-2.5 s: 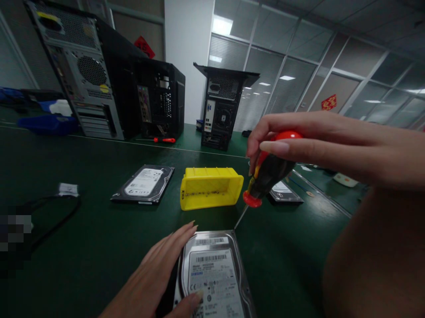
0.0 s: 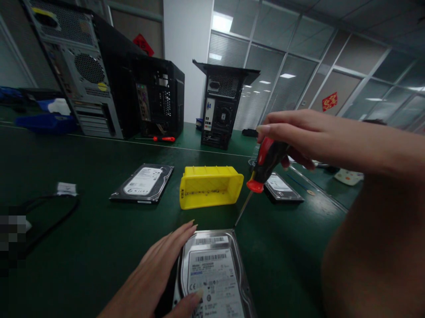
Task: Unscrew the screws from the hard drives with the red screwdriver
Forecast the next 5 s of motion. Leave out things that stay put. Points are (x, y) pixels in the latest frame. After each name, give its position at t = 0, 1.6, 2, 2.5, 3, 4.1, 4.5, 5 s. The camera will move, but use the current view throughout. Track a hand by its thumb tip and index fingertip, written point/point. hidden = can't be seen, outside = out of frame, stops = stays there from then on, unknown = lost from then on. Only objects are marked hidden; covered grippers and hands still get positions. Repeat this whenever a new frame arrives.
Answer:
red and black screwdriver: (265, 165) (265, 164) (264, 165) (269, 166) (272, 169) (238, 159) (234, 158) (225, 168)
right hand: (257, 136)/(258, 147) (254, 138)/(254, 148) (261, 161)/(253, 147) (255, 151)/(271, 160) (273, 154)/(272, 160) (245, 158)/(234, 150) (245, 162)/(230, 150) (237, 174)/(218, 166)

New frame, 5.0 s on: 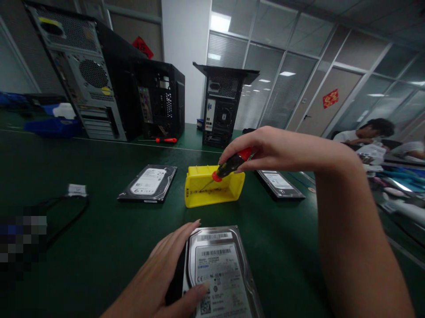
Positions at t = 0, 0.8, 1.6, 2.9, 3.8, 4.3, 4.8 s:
red and black screwdriver: (228, 167) (242, 162) (241, 168) (245, 164) (229, 161) (229, 159) (228, 163)
tiny dark screw: hidden (192, 199) (183, 225) (211, 228) (198, 220) (197, 217) (198, 223)
left hand: (202, 284)/(198, 226) (186, 233)/(184, 213) (186, 228)/(188, 229) (193, 232)/(198, 230) (187, 228)/(193, 230) (190, 228)/(195, 229) (190, 228)/(197, 228)
right hand: (239, 172)/(221, 165) (264, 165)/(240, 151) (265, 165)/(240, 149) (260, 155)/(238, 140) (243, 159)/(229, 143) (241, 156)/(227, 139) (241, 164)/(223, 145)

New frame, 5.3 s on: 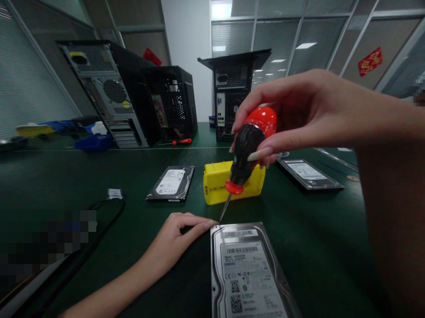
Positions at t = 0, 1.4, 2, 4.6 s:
red and black screwdriver: (245, 156) (244, 158) (245, 159) (300, 122)
tiny dark screw: (219, 223) (221, 223) (221, 223) (271, 188)
left hand: (211, 223)/(220, 225) (206, 226)/(215, 225) (205, 228)/(215, 224) (208, 237)/(215, 227)
right hand: (258, 157)/(235, 136) (257, 157)/(235, 140) (258, 160)/(237, 141) (319, 125)/(297, 95)

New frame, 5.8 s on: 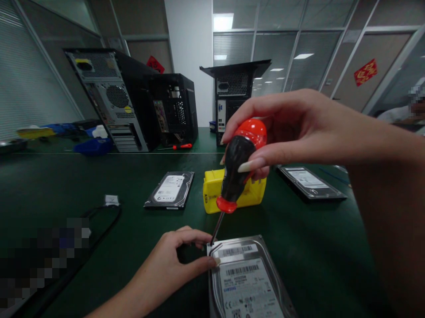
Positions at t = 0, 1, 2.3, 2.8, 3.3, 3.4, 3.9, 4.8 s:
left hand: (218, 259)/(216, 243) (214, 249)/(217, 241) (207, 241)/(215, 241) (207, 241)/(215, 241) (206, 242)/(214, 243) (206, 241)/(213, 242) (210, 248)/(215, 243) (207, 244)/(212, 242)

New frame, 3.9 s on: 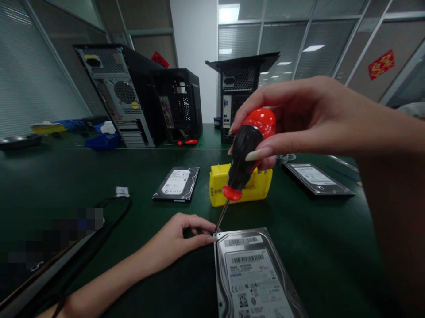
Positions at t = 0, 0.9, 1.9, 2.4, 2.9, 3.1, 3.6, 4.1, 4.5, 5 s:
red and black screwdriver: (243, 159) (244, 159) (243, 159) (243, 159) (243, 161) (243, 160) (243, 160) (242, 160) (240, 162) (235, 163)
right hand: (256, 154)/(235, 137) (256, 155)/(237, 139) (259, 155)/(236, 139) (263, 158)/(237, 139) (259, 160)/(236, 141) (263, 161)/(236, 140) (258, 161)/(235, 142) (259, 160)/(234, 142) (253, 164)/(230, 142) (244, 161)/(226, 145)

